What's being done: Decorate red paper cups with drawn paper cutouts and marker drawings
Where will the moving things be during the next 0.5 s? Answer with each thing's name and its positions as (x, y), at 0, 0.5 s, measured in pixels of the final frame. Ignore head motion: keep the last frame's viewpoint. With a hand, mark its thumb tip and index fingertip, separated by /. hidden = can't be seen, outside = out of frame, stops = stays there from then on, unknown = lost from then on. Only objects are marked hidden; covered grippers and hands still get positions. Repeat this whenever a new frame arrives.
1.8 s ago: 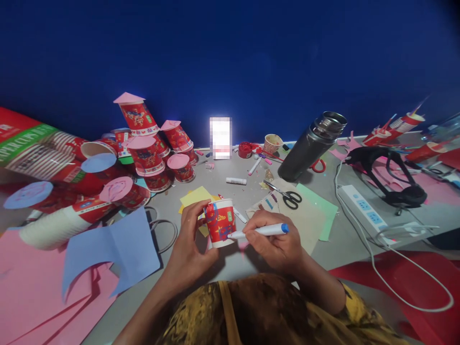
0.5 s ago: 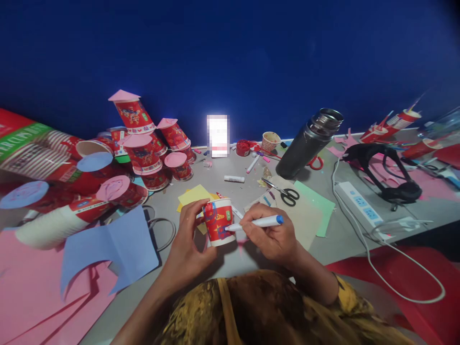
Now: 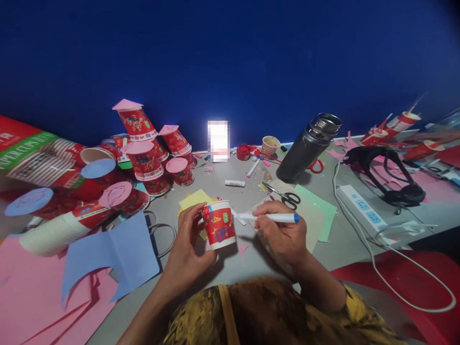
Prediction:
left hand: (217, 244)/(208, 207) (212, 236)/(199, 202)
right hand: (256, 218)/(252, 219) (274, 217)/(265, 212)

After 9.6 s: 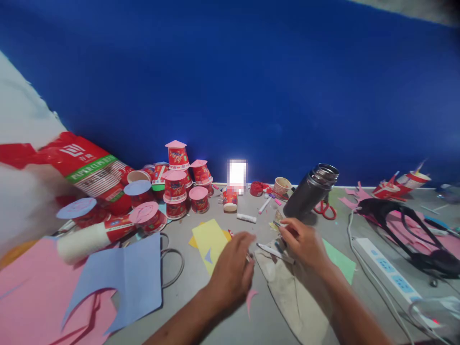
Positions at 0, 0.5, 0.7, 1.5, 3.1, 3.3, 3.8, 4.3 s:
red printed paper cup with white rim: (230, 200) (233, 197) (234, 197) (225, 227) (212, 237) (215, 233) (212, 232) (202, 235)
white marker with blue end: (275, 253) (275, 253) (275, 253) (275, 253) (274, 250) (274, 253) (274, 246) (270, 242)
left hand: (248, 259)/(257, 238) (232, 206)/(232, 184) (236, 201)/(237, 182) (215, 218)/(234, 220) (212, 239)/(201, 220) (218, 238)/(201, 218) (218, 245)/(199, 217) (209, 252)/(188, 223)
right hand: (281, 228)/(279, 225) (267, 227)/(263, 229) (265, 228)/(262, 229) (262, 230)/(261, 234) (284, 239)/(285, 243) (278, 255)/(280, 254) (278, 250)/(278, 251) (277, 249)/(272, 242)

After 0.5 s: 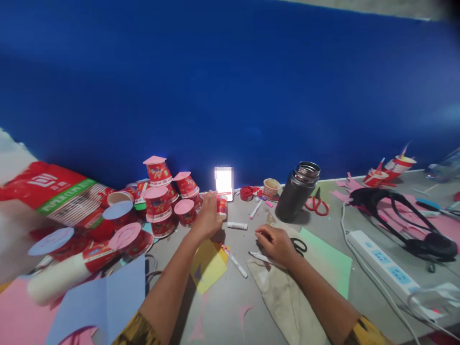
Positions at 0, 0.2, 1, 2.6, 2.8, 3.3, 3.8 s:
red printed paper cup with white rim: (221, 206) (222, 206) (212, 241) (200, 252) (202, 248) (199, 247) (188, 254)
white marker with blue end: (262, 258) (262, 258) (262, 258) (268, 257) (268, 259) (267, 253) (263, 248)
left hand: (221, 216)/(219, 193) (225, 211)/(224, 190) (200, 233)/(221, 231) (198, 257)/(187, 237) (203, 255)/(187, 234) (204, 263)/(184, 234) (195, 272)/(171, 242)
right hand: (258, 234)/(255, 236) (257, 234)/(254, 236) (252, 238)/(251, 242) (276, 244)/(277, 248) (272, 261)/(275, 260) (270, 257)/(271, 258) (269, 256)/(264, 249)

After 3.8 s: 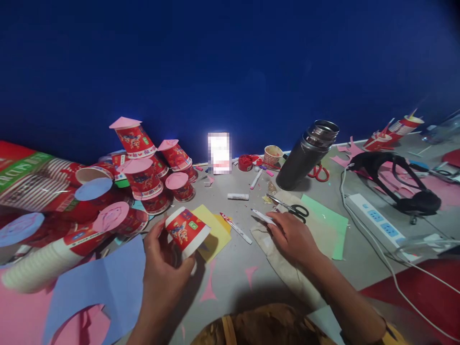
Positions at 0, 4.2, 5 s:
red printed paper cup with white rim: (187, 231) (195, 234) (188, 242)
white marker with blue end: (264, 218) (269, 226) (269, 226)
white marker with red-stained tip: (236, 228) (254, 155) (256, 235)
left hand: (197, 248)/(166, 221) (193, 239)/(178, 222) (192, 265)/(166, 225)
right hand: (272, 224)/(266, 218) (254, 142)/(254, 152) (241, 241)/(241, 243)

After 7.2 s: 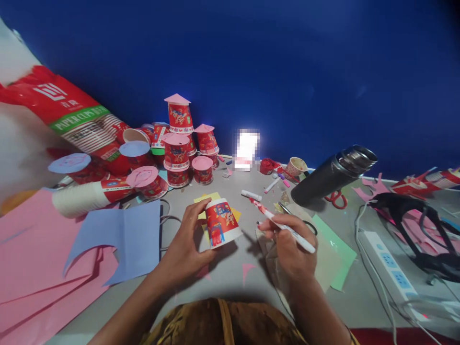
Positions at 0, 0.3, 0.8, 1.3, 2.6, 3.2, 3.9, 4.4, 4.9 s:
white marker with red-stained tip: (283, 226) (277, 231) (249, 250) (259, 255) (256, 255) (253, 258) (257, 254) (256, 257) (259, 253)
left hand: (220, 242)/(212, 200) (220, 246)/(216, 205) (221, 253)/(216, 205) (214, 240)/(214, 204) (209, 242)/(216, 205) (210, 242)/(217, 205) unknown
right hand: (280, 230)/(274, 219) (278, 233)/(262, 223) (238, 247)/(231, 244) (248, 251)/(241, 251) (243, 251)/(239, 253) (242, 254)/(238, 257) (247, 248)/(243, 255) (246, 250)/(241, 256) (249, 245)/(245, 255)

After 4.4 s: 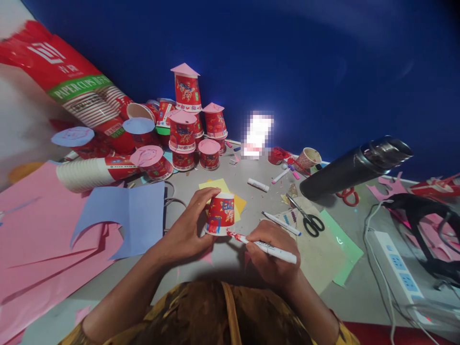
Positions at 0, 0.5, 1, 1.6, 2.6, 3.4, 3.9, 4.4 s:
white marker with red-stained tip: (262, 247) (266, 244) (260, 246) (264, 244) (265, 243) (267, 242) (278, 234) (277, 241)
right hand: (252, 240)/(247, 245) (255, 235)/(250, 244) (250, 239)/(246, 246) (253, 236)/(250, 248) (254, 234)/(251, 247) (255, 234)/(252, 247) (267, 230)/(265, 231) (263, 236)/(263, 241)

